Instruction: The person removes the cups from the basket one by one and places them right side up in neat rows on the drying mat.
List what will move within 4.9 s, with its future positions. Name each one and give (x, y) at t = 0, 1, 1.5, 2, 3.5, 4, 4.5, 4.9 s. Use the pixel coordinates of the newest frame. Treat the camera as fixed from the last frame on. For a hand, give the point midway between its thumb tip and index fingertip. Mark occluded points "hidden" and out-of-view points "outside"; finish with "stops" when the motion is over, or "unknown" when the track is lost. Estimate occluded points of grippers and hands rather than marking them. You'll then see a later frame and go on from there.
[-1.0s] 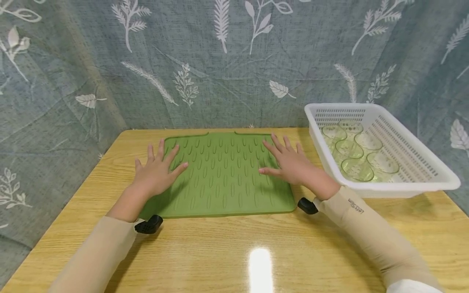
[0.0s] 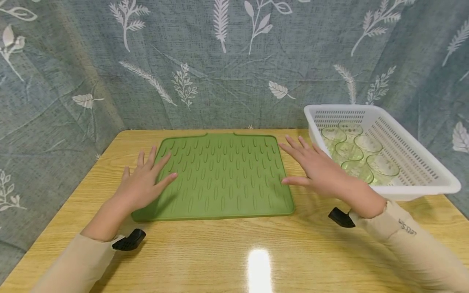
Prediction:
green-tinted glass cup: (380, 169) (380, 169) (380, 169) (380, 169) (380, 164) (385, 159) (391, 156) (389, 153)
left hand: (168, 163) (164, 166) (162, 170) (157, 174) unknown
right hand: (270, 161) (319, 148) (340, 145) (361, 156) (362, 162) (364, 154) (371, 150) (367, 147)

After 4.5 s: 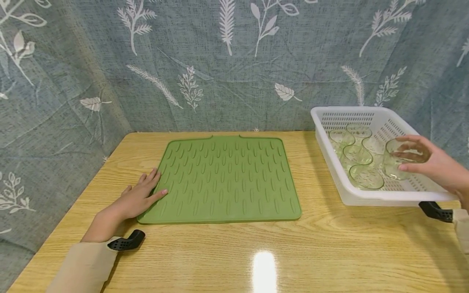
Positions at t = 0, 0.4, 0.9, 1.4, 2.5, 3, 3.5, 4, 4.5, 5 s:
green-tinted glass cup: (402, 159) (401, 156) (394, 152) (384, 148) (317, 153) (287, 156) (256, 161) (236, 163) (221, 161) (204, 160)
right hand: (380, 152) (377, 149) (369, 146) (360, 140) (297, 145) (267, 149) (239, 153) (221, 156) (207, 154) (190, 152)

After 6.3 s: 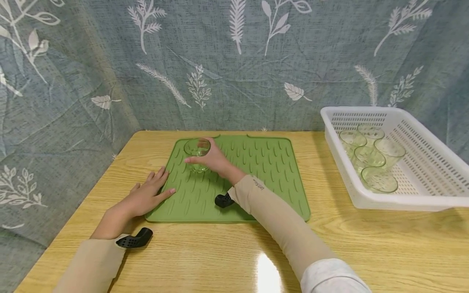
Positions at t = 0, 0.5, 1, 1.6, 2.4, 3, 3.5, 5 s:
right hand: (186, 148) (186, 149) (187, 148) (187, 148) (190, 147) (201, 142) (207, 143) (250, 156)

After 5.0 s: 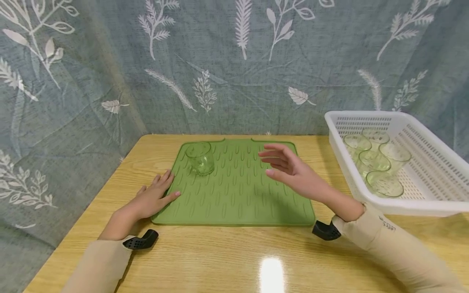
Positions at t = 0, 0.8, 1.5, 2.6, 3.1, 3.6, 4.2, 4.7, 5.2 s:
green-tinted glass cup: (383, 186) (383, 186) (383, 186) (383, 186) (381, 185) (380, 184) (387, 176) (401, 164) (397, 165)
right hand: (255, 158) (308, 159) (350, 164) (376, 182) (366, 183) (361, 184) (367, 175) (375, 158) (371, 154)

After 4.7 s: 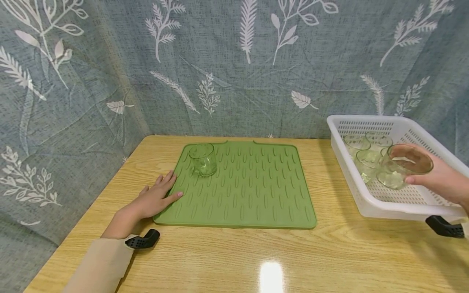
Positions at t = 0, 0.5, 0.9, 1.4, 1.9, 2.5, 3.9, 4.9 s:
green-tinted glass cup: (403, 167) (400, 168) (392, 157) (361, 160) (317, 162) (271, 152) (211, 187) (199, 190)
right hand: (377, 161) (373, 157) (370, 147) (340, 151) (296, 157) (253, 148) (197, 182) (187, 183)

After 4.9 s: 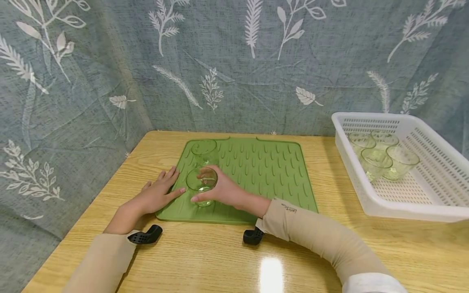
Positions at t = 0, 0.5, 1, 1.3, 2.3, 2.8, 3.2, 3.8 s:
right hand: (190, 180) (190, 181) (198, 179) (207, 176) (252, 154) (296, 134) (341, 116) (380, 119)

